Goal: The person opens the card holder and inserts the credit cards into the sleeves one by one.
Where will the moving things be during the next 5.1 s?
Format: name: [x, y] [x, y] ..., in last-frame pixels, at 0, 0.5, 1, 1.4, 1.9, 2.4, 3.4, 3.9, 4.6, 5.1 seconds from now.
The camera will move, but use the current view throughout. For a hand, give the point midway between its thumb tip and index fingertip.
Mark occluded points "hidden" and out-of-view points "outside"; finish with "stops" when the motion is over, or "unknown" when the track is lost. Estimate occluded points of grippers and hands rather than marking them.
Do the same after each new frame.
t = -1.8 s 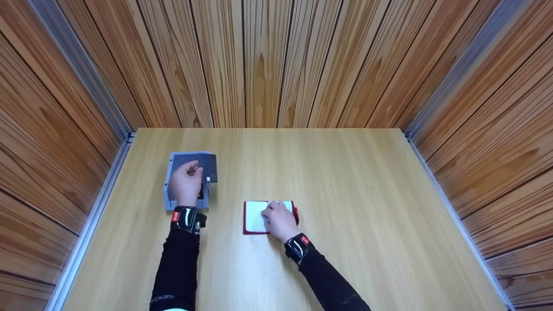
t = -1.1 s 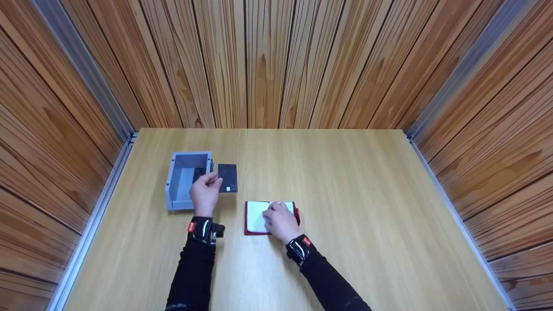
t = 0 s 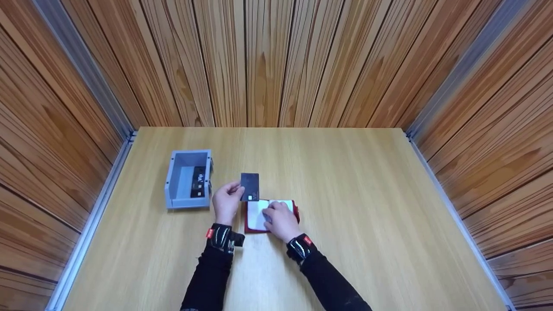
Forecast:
plain black credit card: [250, 187] [254, 188] [259, 187] [265, 189] [269, 193] [274, 193] [275, 206] [277, 212] [275, 214] [273, 213]
left hand: [245, 186] [250, 186] [255, 186] [261, 188] [266, 191] [255, 190] [252, 208] [251, 210] stops
right hand: [268, 218] [270, 217] [283, 191] [280, 187] [282, 189] [286, 190] [286, 201] [287, 205] [284, 207] [282, 206]

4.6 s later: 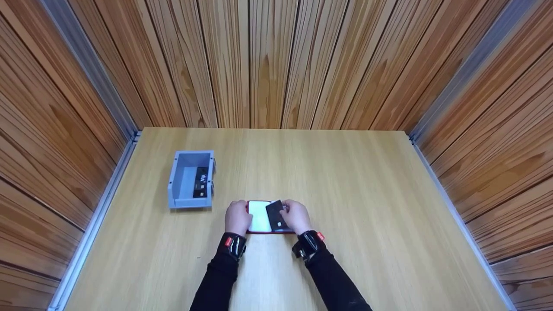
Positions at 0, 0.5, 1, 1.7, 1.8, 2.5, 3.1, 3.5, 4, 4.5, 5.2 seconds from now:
plain black credit card: [276, 215] [275, 214] [270, 215] [264, 216] [263, 216] stops
right hand: [286, 208] [284, 207] [280, 208] [276, 210] [274, 210] [271, 212] [271, 212] [285, 204] [291, 207] [291, 208] [289, 211]

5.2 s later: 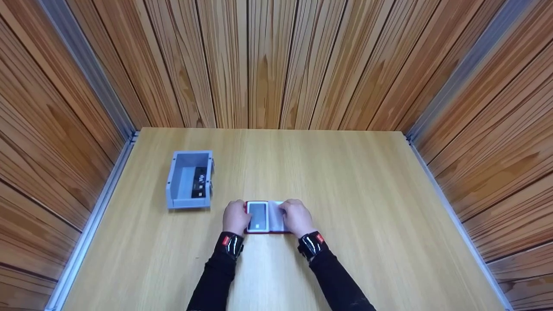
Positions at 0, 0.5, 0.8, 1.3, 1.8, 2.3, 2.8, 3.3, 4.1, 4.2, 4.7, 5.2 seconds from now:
left hand: [252, 213] [252, 214] [252, 214] [252, 213] [251, 214] [251, 214] [263, 209] [268, 220] [261, 217] [259, 213] [252, 215] [251, 215]
right hand: [287, 211] [285, 210] [284, 209] [278, 210] [275, 211] [274, 211] [274, 212] [274, 211] [276, 207] [274, 208] [271, 212] [270, 213]

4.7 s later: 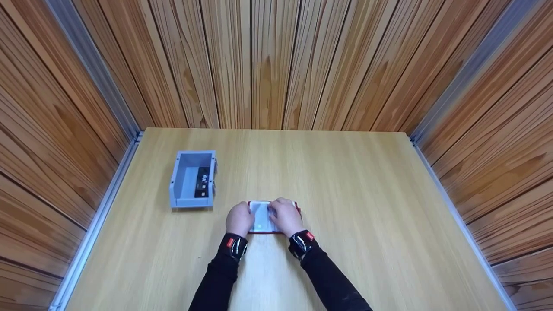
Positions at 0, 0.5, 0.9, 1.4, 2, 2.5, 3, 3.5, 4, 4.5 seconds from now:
left hand: [254, 215] [254, 215] [252, 211] [236, 194] [205, 176] [201, 178] [204, 185] [206, 186] [205, 188] [203, 182]

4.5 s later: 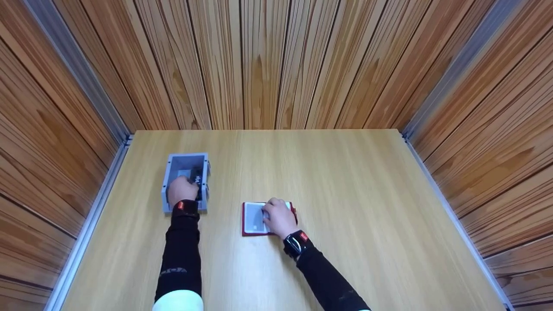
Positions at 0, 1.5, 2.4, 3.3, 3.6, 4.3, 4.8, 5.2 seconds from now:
black credit card with white VIP lettering: [195, 180] [194, 170] [211, 165] [245, 187] [250, 194] [258, 198] [264, 200] [264, 201]
left hand: [197, 185] [189, 176] [207, 171] [241, 193] [246, 201] [255, 204] [260, 207] [261, 208]
right hand: [268, 215] [268, 215] [268, 214] [268, 215] [268, 215] [274, 196] stops

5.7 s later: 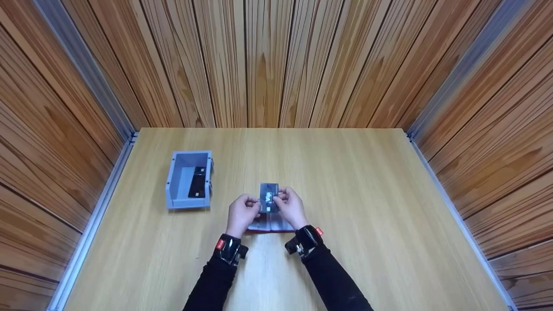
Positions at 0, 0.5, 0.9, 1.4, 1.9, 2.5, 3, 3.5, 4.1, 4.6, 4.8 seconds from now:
black credit card with white VIP lettering: [269, 198] [273, 198] [276, 201] [277, 203] [276, 203] [276, 203] [273, 210] [273, 214] [267, 215] [261, 215] [260, 215]
left hand: [263, 204] [253, 201] [253, 209] [251, 213] stops
right hand: [280, 195] [285, 195] [286, 197] [288, 200] [287, 200] [287, 201] [284, 208] [283, 211] [279, 210] [274, 210] [273, 210]

